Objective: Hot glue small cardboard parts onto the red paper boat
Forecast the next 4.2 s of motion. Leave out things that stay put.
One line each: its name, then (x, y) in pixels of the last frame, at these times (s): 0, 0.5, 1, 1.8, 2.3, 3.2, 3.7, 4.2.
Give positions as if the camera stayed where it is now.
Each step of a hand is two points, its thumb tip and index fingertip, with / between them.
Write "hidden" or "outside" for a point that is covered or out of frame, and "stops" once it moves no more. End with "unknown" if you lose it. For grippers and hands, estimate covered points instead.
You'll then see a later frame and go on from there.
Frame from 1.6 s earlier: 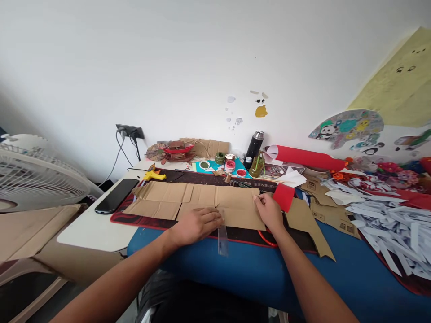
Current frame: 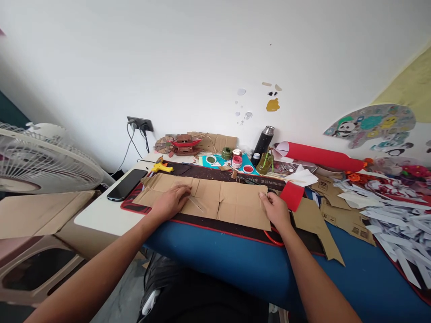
long creased cardboard sheet: (206, 198) (206, 198) (206, 198) (207, 195) (222, 190) (223, 214) (229, 207) (221, 199)
clear plastic ruler: (194, 202) (193, 202) (193, 201) (192, 197) (166, 169) (182, 194) (180, 224) (176, 196)
left hand: (189, 196)/(191, 195) (189, 196)/(190, 194) (190, 196)/(191, 194) (185, 192)/(188, 190) (172, 178)/(172, 182) (185, 192)/(184, 192) (186, 215)/(184, 222) (182, 199)/(177, 203)
right hand: (260, 192)/(268, 204) (261, 191)/(268, 203) (259, 192)/(269, 204) (261, 191)/(267, 202) (286, 190)/(281, 196) (296, 207)/(285, 208) (308, 206)/(297, 206) (299, 207)/(290, 207)

